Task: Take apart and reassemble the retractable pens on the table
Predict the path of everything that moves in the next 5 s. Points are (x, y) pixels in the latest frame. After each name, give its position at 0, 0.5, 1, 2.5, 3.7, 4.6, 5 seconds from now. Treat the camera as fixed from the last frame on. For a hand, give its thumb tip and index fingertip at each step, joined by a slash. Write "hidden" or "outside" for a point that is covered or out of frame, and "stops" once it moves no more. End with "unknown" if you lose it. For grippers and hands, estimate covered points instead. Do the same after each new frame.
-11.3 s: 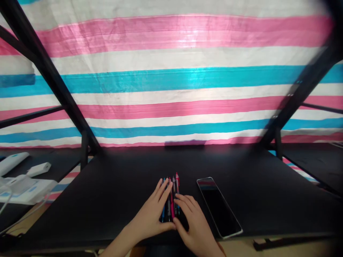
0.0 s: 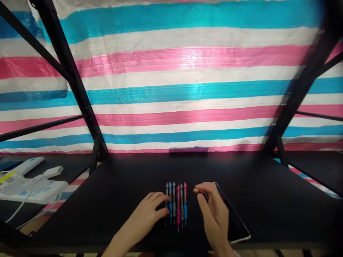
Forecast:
gray retractable pen: (167, 203) (169, 199) (172, 195) (168, 204) (168, 204) (161, 202) (163, 202)
left hand: (165, 211)/(170, 215) (164, 199)/(176, 203) (161, 192)/(154, 178) (166, 197)/(163, 196) (164, 198)/(161, 197) (157, 195)/(155, 195) (159, 195)/(156, 195)
right hand: (203, 193)/(199, 189) (188, 200)/(182, 201) (190, 199)/(187, 211) (187, 198)/(188, 210) (185, 199)/(185, 201) (199, 194)/(198, 195) (199, 195)/(198, 195)

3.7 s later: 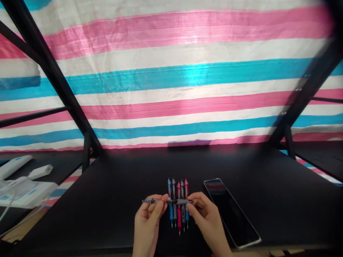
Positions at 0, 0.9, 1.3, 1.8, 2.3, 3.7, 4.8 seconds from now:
gray retractable pen: (167, 201) (160, 199) (162, 199) (171, 200) (171, 205) (169, 200) (164, 200)
left hand: (162, 201)/(159, 198) (153, 198)/(151, 196) (155, 198)/(153, 196) (160, 199)/(158, 199) (170, 204)/(167, 205) (165, 198)/(164, 198) (159, 196)/(157, 193)
right hand: (185, 201)/(186, 202) (201, 195)/(199, 194) (201, 195)/(200, 195) (195, 199)/(194, 199) (189, 201)/(191, 213) (185, 203)/(185, 212) (185, 205)/(183, 218)

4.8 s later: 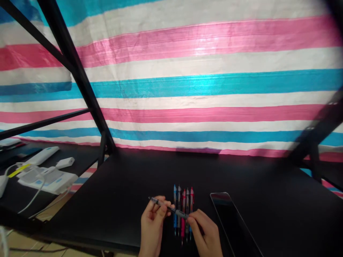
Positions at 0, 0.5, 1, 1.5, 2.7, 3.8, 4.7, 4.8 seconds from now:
gray retractable pen: (170, 208) (161, 209) (161, 212) (161, 211) (134, 198) (129, 204) stops
left hand: (166, 203)/(163, 198) (161, 195)/(155, 181) (163, 195)/(158, 184) (163, 194)/(159, 185) (138, 190)/(137, 183) (160, 209)/(174, 210) (173, 205)/(169, 205) (172, 205)/(168, 205)

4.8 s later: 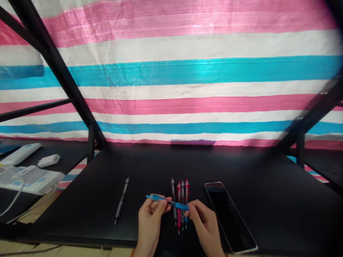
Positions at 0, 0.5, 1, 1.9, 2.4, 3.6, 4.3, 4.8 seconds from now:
left hand: (167, 198)/(163, 198) (166, 199)/(163, 199) (165, 199)/(162, 198) (163, 197)/(160, 197) (159, 196)/(157, 197) (166, 198)/(163, 202) stops
right hand: (188, 204)/(185, 214) (191, 203)/(188, 215) (190, 203)/(187, 209) (188, 203)/(186, 211) (203, 202)/(201, 202) (188, 208)/(188, 206) (192, 206)/(187, 207) (188, 207)/(186, 210)

